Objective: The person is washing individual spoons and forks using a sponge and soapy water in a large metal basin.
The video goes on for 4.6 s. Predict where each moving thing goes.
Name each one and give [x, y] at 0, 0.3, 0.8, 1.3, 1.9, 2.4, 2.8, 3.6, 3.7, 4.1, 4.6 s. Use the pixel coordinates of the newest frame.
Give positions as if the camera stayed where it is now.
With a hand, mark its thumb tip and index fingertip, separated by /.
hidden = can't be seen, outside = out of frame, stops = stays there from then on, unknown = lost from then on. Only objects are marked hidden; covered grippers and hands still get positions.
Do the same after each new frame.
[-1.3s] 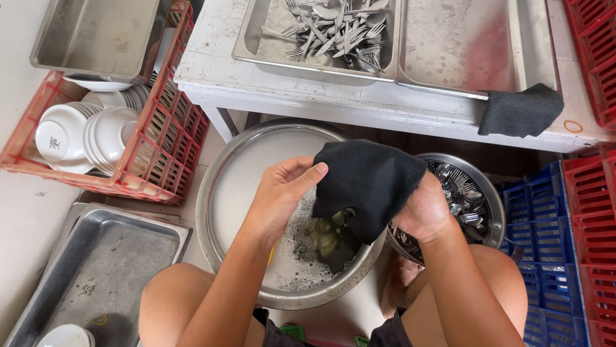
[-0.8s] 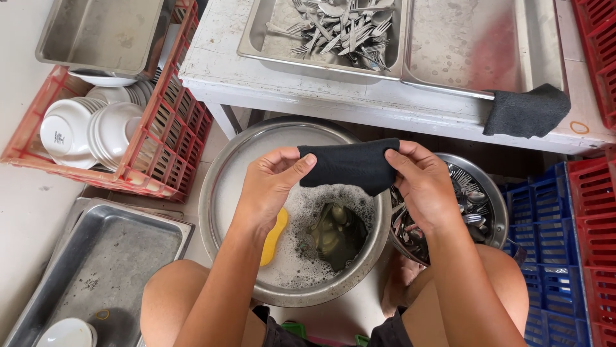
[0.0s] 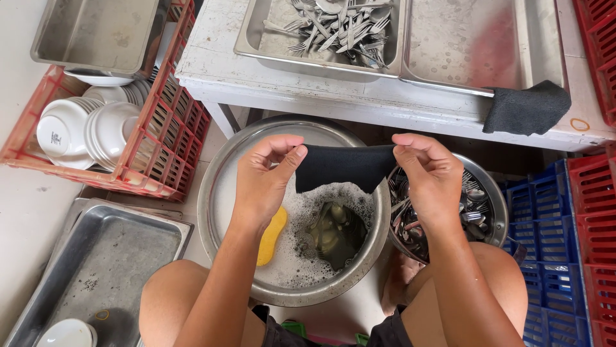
black scouring cloth: [345, 166] [347, 166] [343, 168] [348, 169] [335, 189] [342, 171] [353, 163] [348, 181] [349, 183] [348, 179] [353, 218]
left hand: [306, 146]/[300, 139] [303, 155]/[308, 145] [309, 165]/[308, 148] [312, 156]/[310, 158] [299, 156]/[310, 161] [298, 154]/[297, 157] [308, 163]/[293, 137] [324, 184]/[328, 161] [330, 197]/[331, 171] [324, 185]/[323, 184] [356, 217]/[356, 217]
right hand: [399, 148]/[400, 138] [390, 159]/[397, 140] [382, 161]/[388, 152] [395, 155]/[391, 150] [375, 193]/[355, 177] [380, 159]/[364, 157] [382, 155]/[380, 149] [382, 181]/[379, 157] [379, 187]/[373, 165] [378, 173]/[372, 167] [368, 173]/[358, 165]

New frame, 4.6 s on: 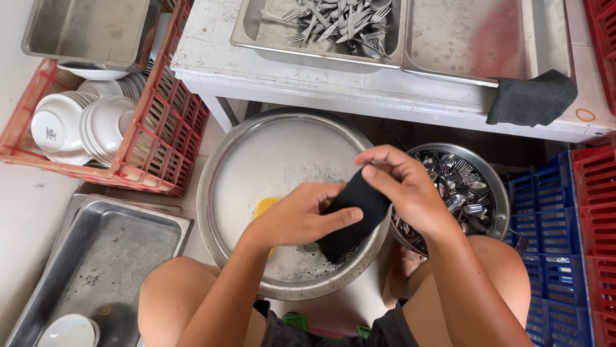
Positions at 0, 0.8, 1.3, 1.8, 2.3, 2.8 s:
black scouring cloth: [354, 214] [343, 165] [350, 173] [357, 179] [394, 190] [455, 204]
left hand: [358, 213]/[358, 213] [331, 167]/[314, 146] [342, 179]/[341, 168] [346, 170]/[346, 158] [377, 186]/[377, 159] [452, 212]/[448, 189]
right hand: [370, 168]/[360, 160] [350, 174]/[361, 139] [352, 179]/[354, 160] [360, 180]/[355, 164] [408, 185]/[399, 173] [454, 205]/[452, 194]

